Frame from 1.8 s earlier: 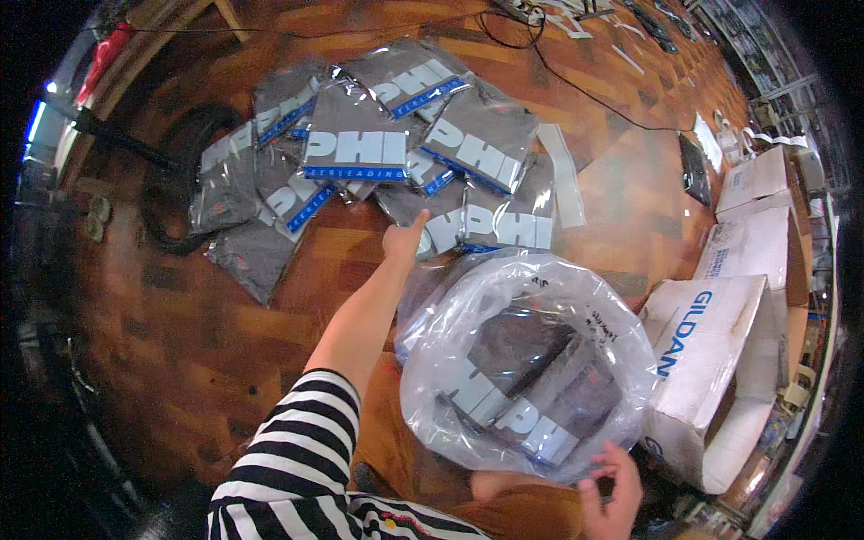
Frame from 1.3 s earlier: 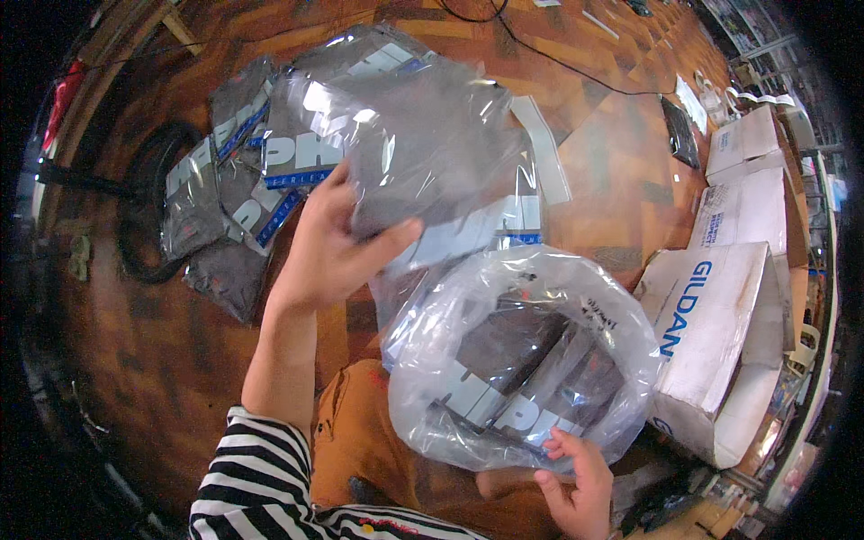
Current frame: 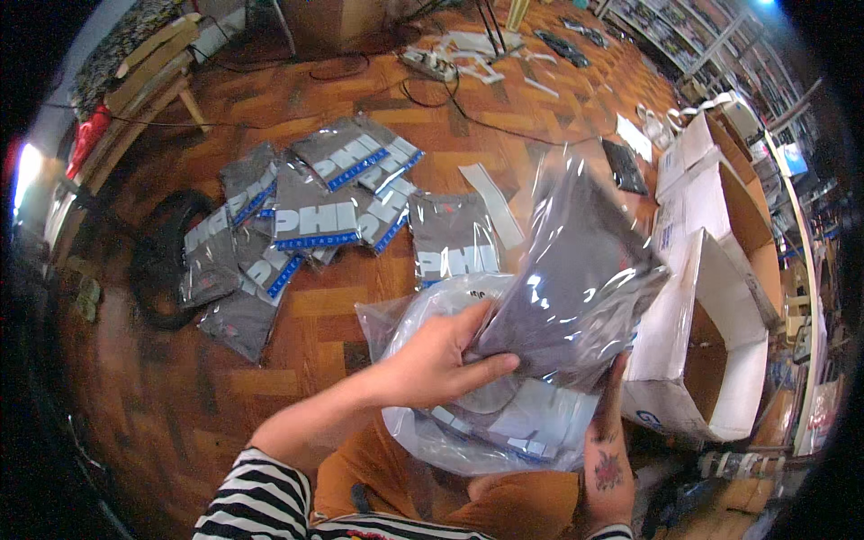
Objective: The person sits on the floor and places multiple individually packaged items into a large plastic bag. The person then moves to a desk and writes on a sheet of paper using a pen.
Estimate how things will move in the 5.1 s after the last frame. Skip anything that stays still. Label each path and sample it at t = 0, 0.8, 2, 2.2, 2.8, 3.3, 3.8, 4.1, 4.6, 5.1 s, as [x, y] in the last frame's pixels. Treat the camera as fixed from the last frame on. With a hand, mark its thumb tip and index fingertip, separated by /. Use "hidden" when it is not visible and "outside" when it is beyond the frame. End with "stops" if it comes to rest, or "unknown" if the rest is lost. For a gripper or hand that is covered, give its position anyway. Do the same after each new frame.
large clear plastic bag: [466, 391] [493, 373] [484, 367] [484, 367] [490, 373] [490, 372] [496, 376] [493, 380] [559, 397] [497, 372]
packaged gray shirt: [574, 290] [453, 368] [465, 372] stops
packaged gray shirt: [239, 324] [239, 324] [291, 292] [306, 179] [310, 260] [303, 350] [308, 338] [306, 346] [480, 327] [535, 404]
left hand: [511, 366]/[506, 313] [406, 340]/[385, 312] [277, 298]/[266, 285] [279, 219]/[280, 208] [300, 288]/[290, 288] [266, 343]/[274, 320] [293, 313]/[260, 290] [289, 344]/[282, 327] [394, 339]/[385, 314] [537, 373]/[518, 357]
right hand: [630, 350]/[587, 329] [487, 367]/[488, 355] [523, 418]/[528, 410] [523, 420]/[528, 410] [522, 435]/[528, 419] [522, 448]/[529, 427] [603, 442]/[605, 431] [593, 421]/[613, 418] [608, 413]/[613, 422] [608, 420]/[616, 424]

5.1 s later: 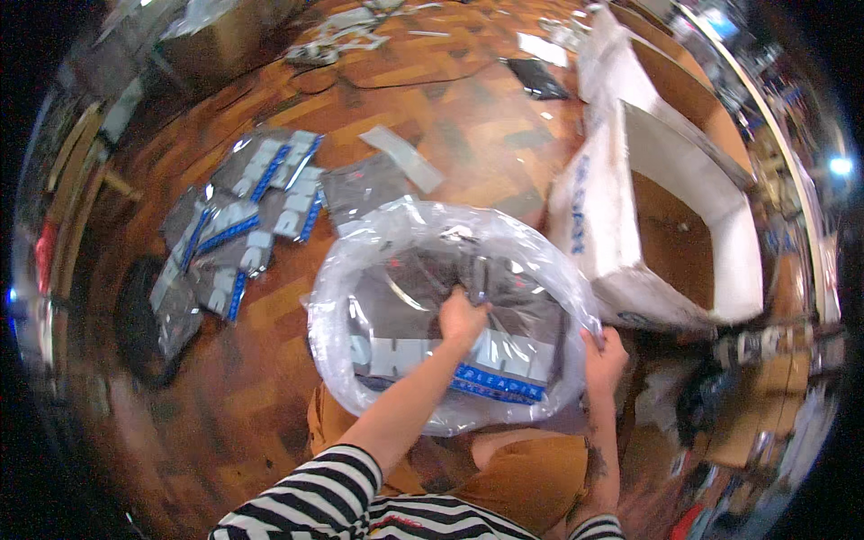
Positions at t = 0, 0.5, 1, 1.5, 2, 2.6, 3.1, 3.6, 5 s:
large clear plastic bag: [452, 317] [437, 309] [430, 302] [431, 304] [441, 314] [455, 311] [455, 311] [455, 311] [440, 320]
packaged gray shirt: [365, 189] [365, 189] [340, 186] [295, 229] [257, 310] [430, 317] [400, 335] [420, 335] [407, 326]
packaged gray shirt: [216, 286] [216, 286] [216, 286] [216, 286] [216, 286] [216, 286] [216, 286] [216, 286] [249, 287]
left hand: [490, 305]/[467, 296] [308, 209]/[308, 213] [333, 194]/[323, 200] [294, 254]/[283, 260] [246, 317]/[240, 315] [383, 324]/[372, 314] [350, 283]/[328, 265] [365, 328]/[315, 275] [239, 306]/[232, 317]
right hand: [583, 333]/[596, 335] [558, 377]/[576, 344] [463, 378]/[474, 351] [464, 377]/[466, 349] [469, 388]/[474, 364] [488, 334]/[477, 326] [425, 350]/[411, 311] [408, 350]/[396, 306] [455, 336]/[459, 327]

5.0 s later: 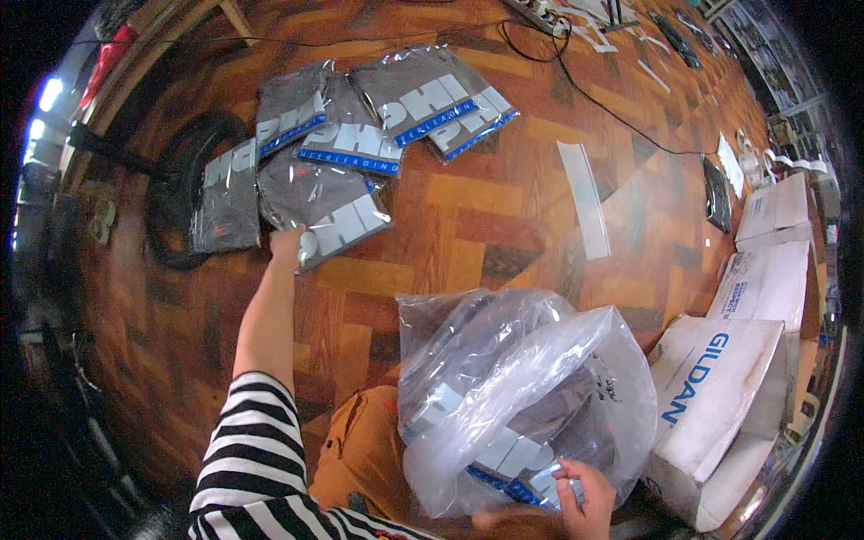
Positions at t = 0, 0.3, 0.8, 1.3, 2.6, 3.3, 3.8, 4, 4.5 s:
large clear plastic bag: [527, 402] [526, 404] [533, 368] [538, 353] [525, 414] [539, 397] [548, 389] [539, 379] [549, 384]
packaged gray shirt: [328, 213] [316, 310] [268, 295] [544, 457] [571, 455] [571, 455] [571, 455] [571, 455] hidden
packaged gray shirt: [416, 94] [416, 94] [416, 94] [416, 94] [421, 94] [336, 274] [371, 270] [354, 270] outside
left hand: [306, 229]/[291, 233] [285, 325]/[280, 329] [262, 312]/[234, 281] [543, 422]/[531, 388] [450, 158]/[459, 134] [345, 343]/[340, 323] [361, 292]/[314, 290] [338, 287]/[321, 270] [367, 532]/[359, 398]
right hand: [564, 482]/[568, 468] [569, 488]/[570, 475] [595, 480]/[626, 478] [655, 456]/[651, 455] [577, 502]/[584, 491] [589, 510]/[585, 498] [576, 511]/[574, 502] [564, 510]/[566, 499] [664, 463]/[680, 392]

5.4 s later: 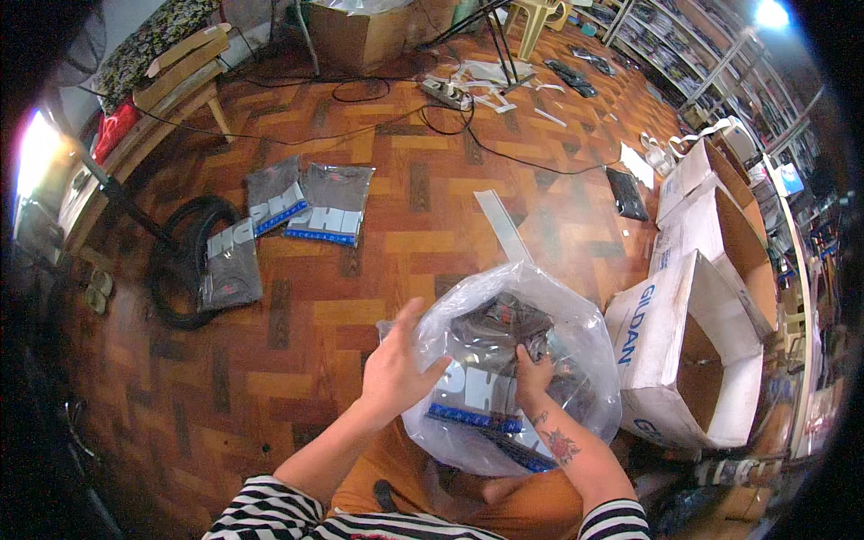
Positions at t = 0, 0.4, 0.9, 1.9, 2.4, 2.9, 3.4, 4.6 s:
large clear plastic bag: [510, 371] [510, 371] [500, 390] [510, 381] [510, 367] [498, 365] [502, 368] [508, 359]
packaged gray shirt: [275, 194] [275, 194] [278, 195] [298, 351] [355, 315] [313, 298] [503, 392] [551, 390]
packaged gray shirt: [331, 204] [331, 204] [331, 204] [331, 204] [359, 344] hidden hidden hidden
left hand: [442, 360]/[416, 316] [439, 412]/[418, 405] [301, 258]/[295, 208] [275, 364]/[263, 381] [333, 311]/[320, 304] [309, 294]/[293, 262] [493, 379]/[488, 350] [588, 417]/[596, 378]
right hand: [518, 347]/[528, 351] [513, 348]/[524, 347] [598, 398]/[603, 392] [628, 399]/[629, 397] [611, 430]/[621, 426] [610, 407]/[613, 414] [613, 401]/[614, 408] [599, 458]/[605, 460]

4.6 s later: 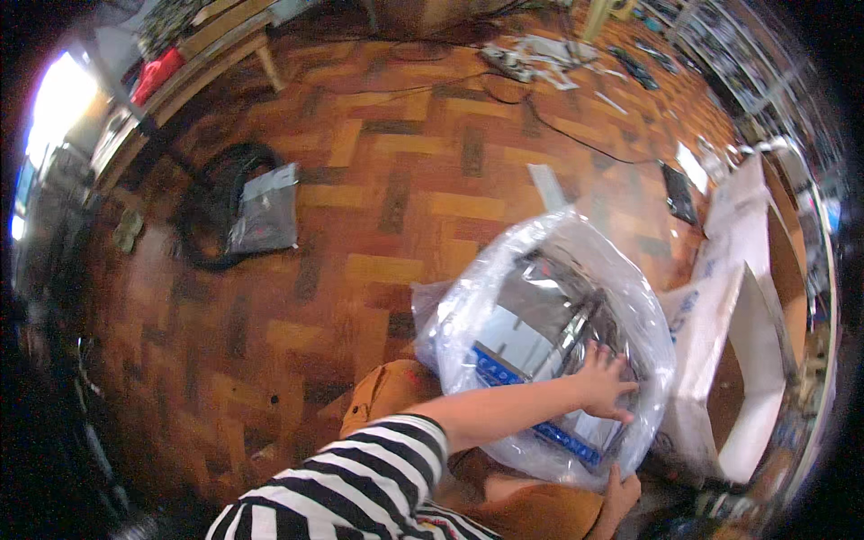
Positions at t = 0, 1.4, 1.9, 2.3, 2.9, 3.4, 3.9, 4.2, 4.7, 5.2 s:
large clear plastic bag: [547, 344] [551, 343] [566, 356] [585, 362] [548, 387] outside hidden hidden [78, 447] [106, 460]
packaged gray shirt: [266, 212] [351, 225] [542, 328] [528, 326] hidden hidden hidden hidden hidden hidden
left hand: [619, 421]/[634, 381] [315, 258]/[310, 238] [544, 284]/[592, 283] [498, 261]/[493, 226] [417, 344]/[398, 335] [178, 519]/[181, 496] unknown
right hand: [616, 467]/[621, 471] [650, 411]/[662, 418] [669, 394]/[663, 399] [656, 415]/[658, 424] [661, 426]/[636, 436] [659, 447]/[674, 395] unknown

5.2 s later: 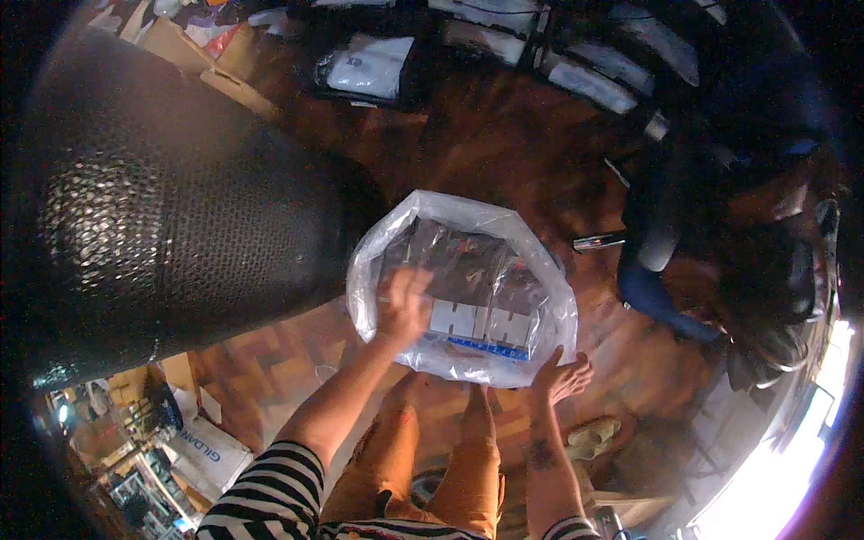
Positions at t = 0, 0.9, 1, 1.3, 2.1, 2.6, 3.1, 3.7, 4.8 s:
white sheet of paper: hidden hidden hidden [810, 352] [810, 352] [802, 346] [803, 350] hidden [750, 455]
left hand: [429, 305]/[425, 270] [424, 376]/[421, 357] [408, 390]/[408, 375] [366, 333]/[364, 323] [758, 429]/[758, 424] [795, 338]/[798, 327] [795, 337]/[800, 330] [829, 368]/[828, 363] [775, 429]/[770, 437]
right hand: [565, 347]/[581, 348] [505, 429]/[505, 413] [531, 470]/[526, 450] unknown

